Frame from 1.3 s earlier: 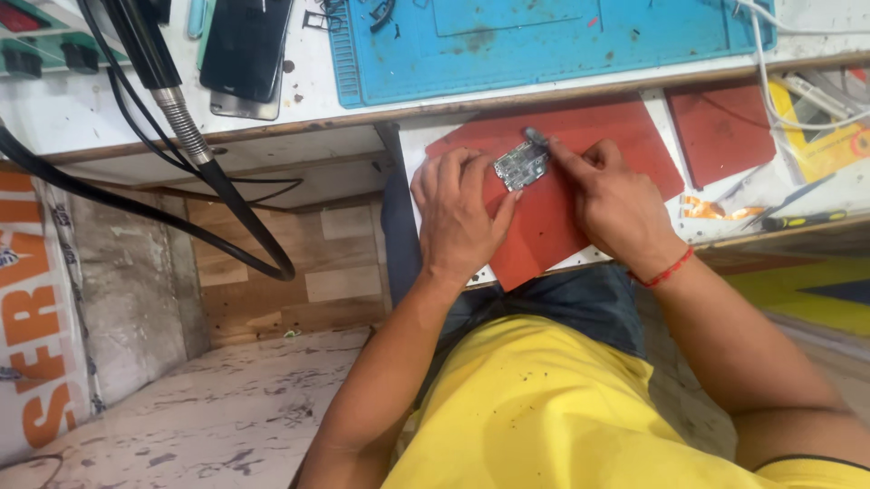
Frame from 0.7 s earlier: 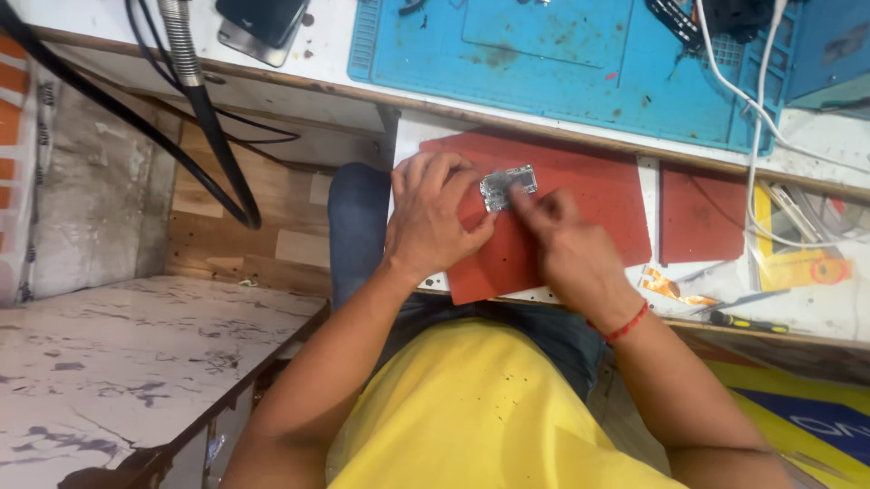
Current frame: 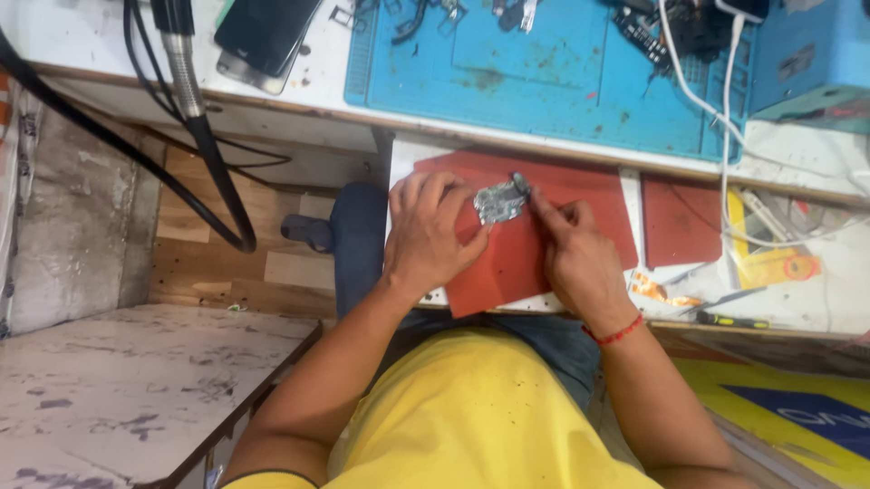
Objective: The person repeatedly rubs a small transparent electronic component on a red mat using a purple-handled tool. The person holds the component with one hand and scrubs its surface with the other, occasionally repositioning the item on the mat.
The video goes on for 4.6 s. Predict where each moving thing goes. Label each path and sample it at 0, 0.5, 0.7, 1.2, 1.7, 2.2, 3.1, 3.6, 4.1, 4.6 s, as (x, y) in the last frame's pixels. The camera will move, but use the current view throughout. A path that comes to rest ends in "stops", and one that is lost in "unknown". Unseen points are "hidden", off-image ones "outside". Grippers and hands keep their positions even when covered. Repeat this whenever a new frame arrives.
purple-handled scrubbing brush: (523, 186) (505, 181) (503, 178) (505, 180) (516, 184) (517, 186) (500, 208) (501, 190) (505, 181) (509, 193)

